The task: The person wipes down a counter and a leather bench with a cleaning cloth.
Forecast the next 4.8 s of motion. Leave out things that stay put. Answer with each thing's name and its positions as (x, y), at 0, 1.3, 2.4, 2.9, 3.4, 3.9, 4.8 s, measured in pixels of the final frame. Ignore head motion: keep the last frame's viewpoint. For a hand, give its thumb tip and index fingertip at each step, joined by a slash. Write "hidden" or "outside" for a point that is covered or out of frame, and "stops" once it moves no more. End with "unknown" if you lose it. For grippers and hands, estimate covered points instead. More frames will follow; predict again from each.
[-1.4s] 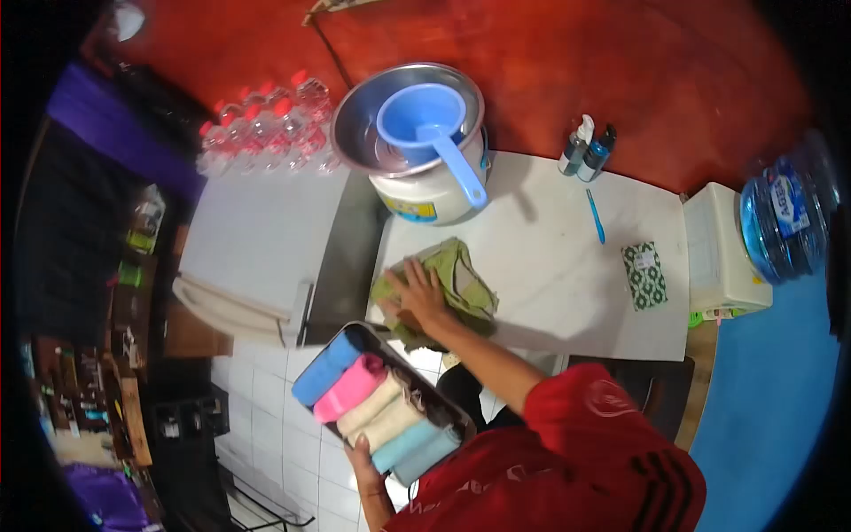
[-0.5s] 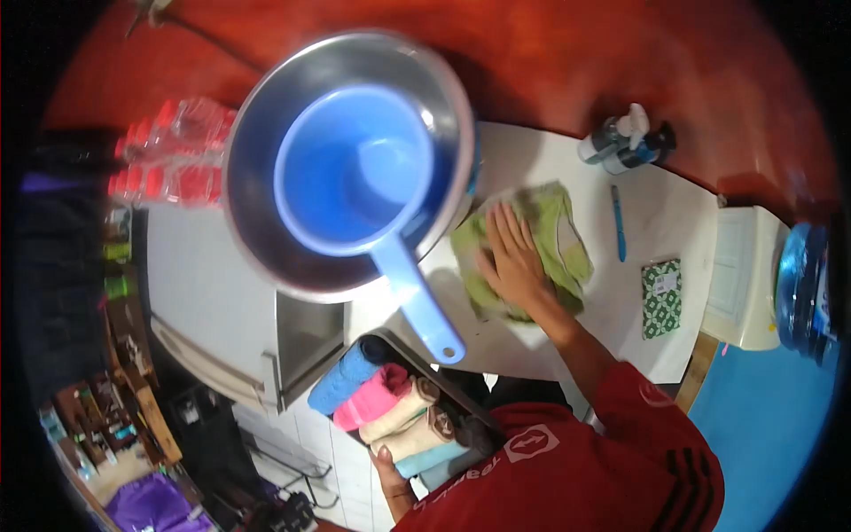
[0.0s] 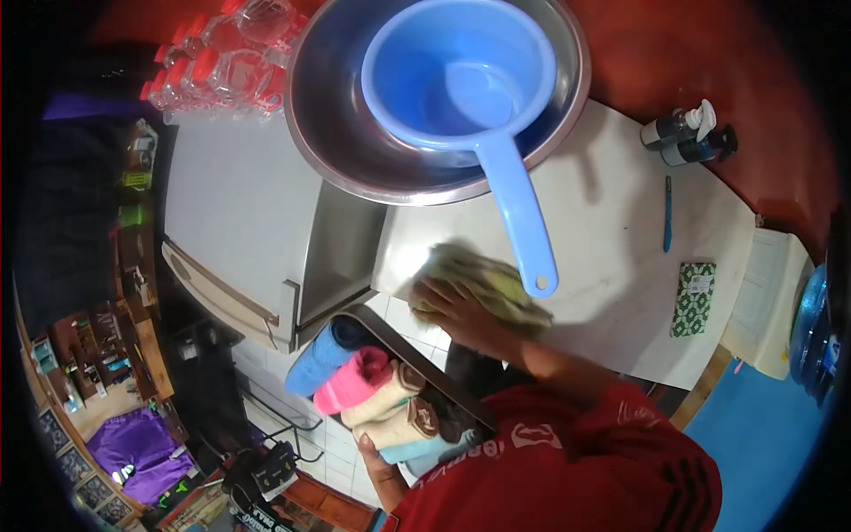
green cleaning cloth: (476, 290) (628, 239) (650, 361) (668, 364) (719, 295) (733, 266) (664, 230)
tray of rolled towels: (386, 396) (479, 320) (583, 207) (579, 175) stops
green patterned notebook: (693, 298) (693, 298) (693, 298) (700, 300) (679, 233) (677, 245) (461, 375)
blue pen: (668, 213) (668, 213) (668, 213) (668, 213) (679, 169) (676, 207) hidden
left hand: (362, 438)/(369, 402) (473, 347)/(455, 316) (615, 293)/(613, 237) (689, 328)/(715, 279) (680, 238)/(698, 207) (684, 259)/(682, 229) (479, 401)/(464, 387)
right hand: (437, 321)/(416, 308) (603, 224)/(617, 187) (643, 350)/(665, 331) (668, 356)/(692, 352) (719, 272)/(741, 263) (732, 242)/(746, 227) (641, 217)/(644, 186)

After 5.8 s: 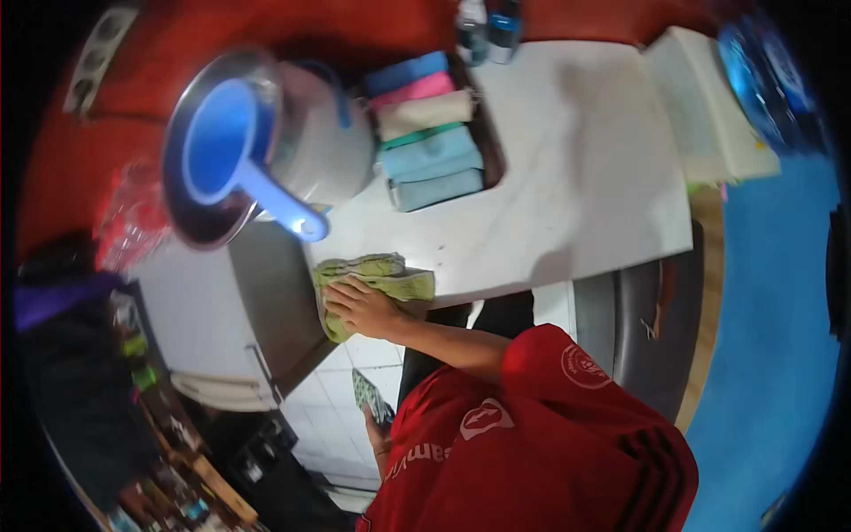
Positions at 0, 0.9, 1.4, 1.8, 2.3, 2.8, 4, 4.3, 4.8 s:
green cleaning cloth: (368, 290) (672, 225) (624, 104) (599, 83) (664, 231) (663, 222) (652, 185) (576, 97) (612, 219)
green patterned notebook: (371, 398) (394, 372) (409, 382) (431, 377) (603, 101) (621, 72) (630, 70) stops
blue pen: hidden hidden (448, 427) (453, 439) (598, 159) (578, 64) (655, 77) stops
left hand: (365, 404)/(379, 399) (387, 386)/(400, 383) (408, 403)/(414, 395) (429, 417)/(399, 399) (615, 111)/(597, 103) (624, 74)/(593, 62) (580, 195)/(587, 178) (461, 335)/(452, 322) (457, 392)/(443, 386)
right hand: (343, 322)/(327, 302) (669, 216)/(683, 206) (597, 86)/(606, 66) (570, 68)/(576, 47) (644, 228)/(658, 203) (647, 223)/(659, 201) (627, 170)/(640, 146) (548, 93)/(549, 62) (599, 219)/(597, 192)

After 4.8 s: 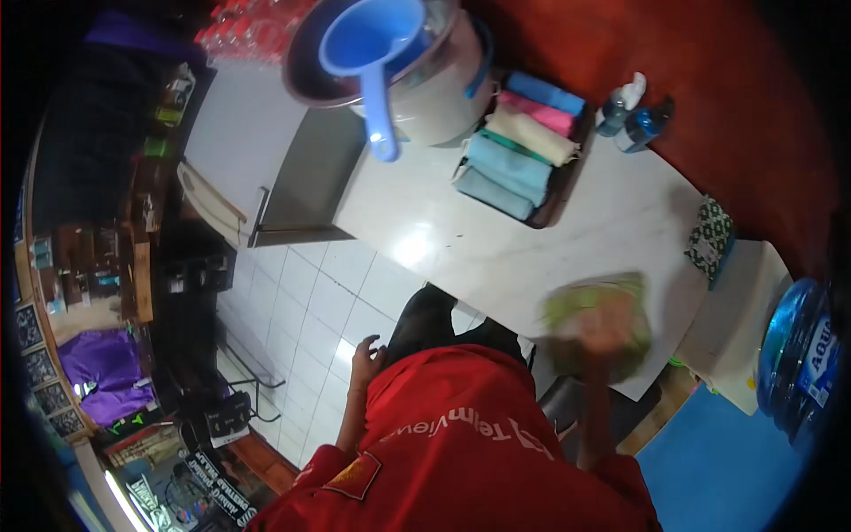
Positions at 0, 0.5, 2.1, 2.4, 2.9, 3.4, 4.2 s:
green cleaning cloth: (597, 326) (429, 259) (646, 373) (635, 356) (642, 235) (636, 304) hidden
brown wooden brush: (583, 421) (583, 421) (583, 421) (583, 421) (583, 411) (565, 399) (291, 287)
left hand: (382, 349)/(376, 336) (324, 257)/(316, 239) (497, 299)/(506, 258) (521, 305)/(534, 267) (634, 265)/(645, 233) (591, 339)/(622, 303) (235, 339)/(233, 330)
right hand: (589, 317)/(604, 298) (427, 250)/(448, 228) (645, 336)/(668, 346) (634, 372)/(655, 376) (573, 419)/(578, 425) (536, 398)/(544, 399) (304, 302)/(305, 295)

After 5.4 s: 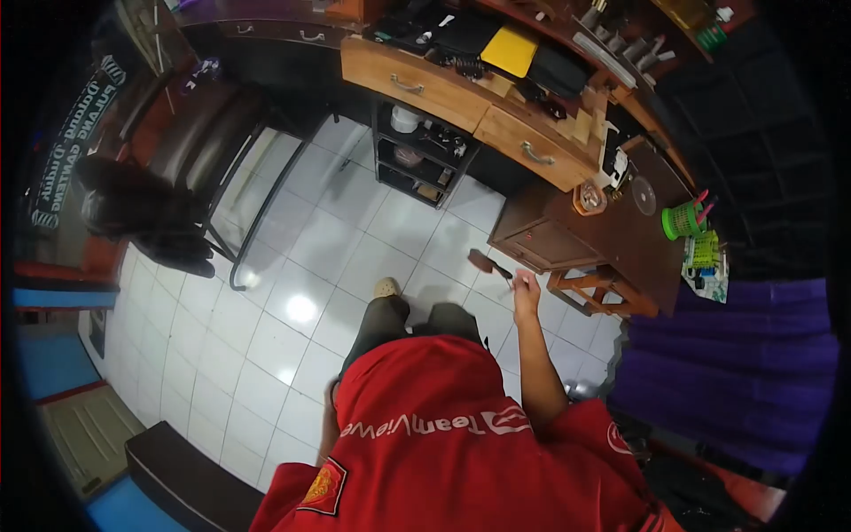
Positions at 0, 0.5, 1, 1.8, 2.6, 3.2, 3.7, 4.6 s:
left hand: (340, 380)/(336, 375) (306, 284)/(306, 286) (401, 162)/(397, 166) (428, 308)/(427, 302) outside outside outside outside
right hand: (517, 277)/(517, 271) (488, 166)/(491, 162) (495, 162)/(494, 162) (281, 341)/(274, 338) outside outside outside outside

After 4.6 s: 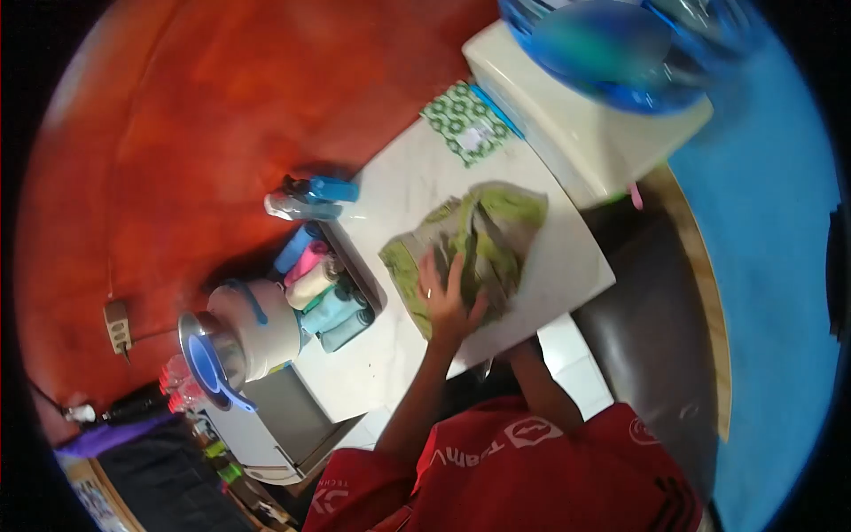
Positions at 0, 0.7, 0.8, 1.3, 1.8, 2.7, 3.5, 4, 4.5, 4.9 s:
green cleaning cloth: (464, 258) (488, 267) (469, 238) (485, 315) (508, 297) (416, 231) (406, 250) (402, 253) (407, 251) (403, 245)
left hand: (477, 293)/(456, 256) (511, 274)/(505, 240) (493, 251)/(478, 220) (453, 347)/(452, 320) (428, 366)/(412, 343) (460, 257)/(431, 235) (442, 276)/(423, 256) (439, 270)/(416, 248) (442, 269)/(419, 247) (445, 253)/(406, 233)
right hand: (498, 304)/(487, 292) (568, 378)/(564, 374) (586, 404)/(586, 397) (486, 328)/(474, 307) (491, 320)/(497, 300) (520, 337)/(530, 326) (493, 321)/(503, 310) (504, 301)/(498, 299) (505, 301)/(494, 301) (506, 320)/(489, 316)

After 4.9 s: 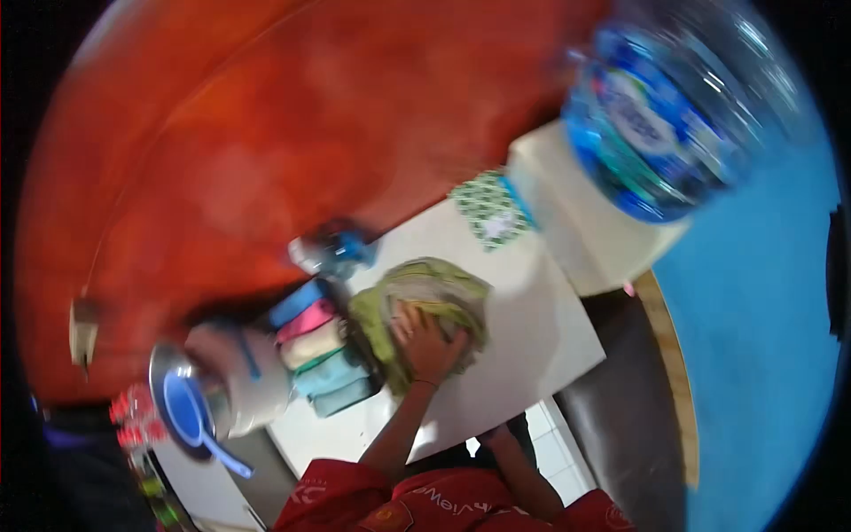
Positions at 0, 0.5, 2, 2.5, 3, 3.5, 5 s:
green cleaning cloth: (422, 317) (526, 359) (659, 245) (531, 167) (614, 263) (650, 248) (735, 180)
left hand: (460, 329)/(424, 305) (541, 378)/(528, 364) (504, 361)/(465, 355) stops
right hand: (495, 393)/(477, 390) (582, 391)/(597, 373) (646, 219)/(665, 201) (530, 186)/(533, 173) (605, 289)/(616, 257) (655, 235)/(665, 215) (723, 167)/(729, 149)

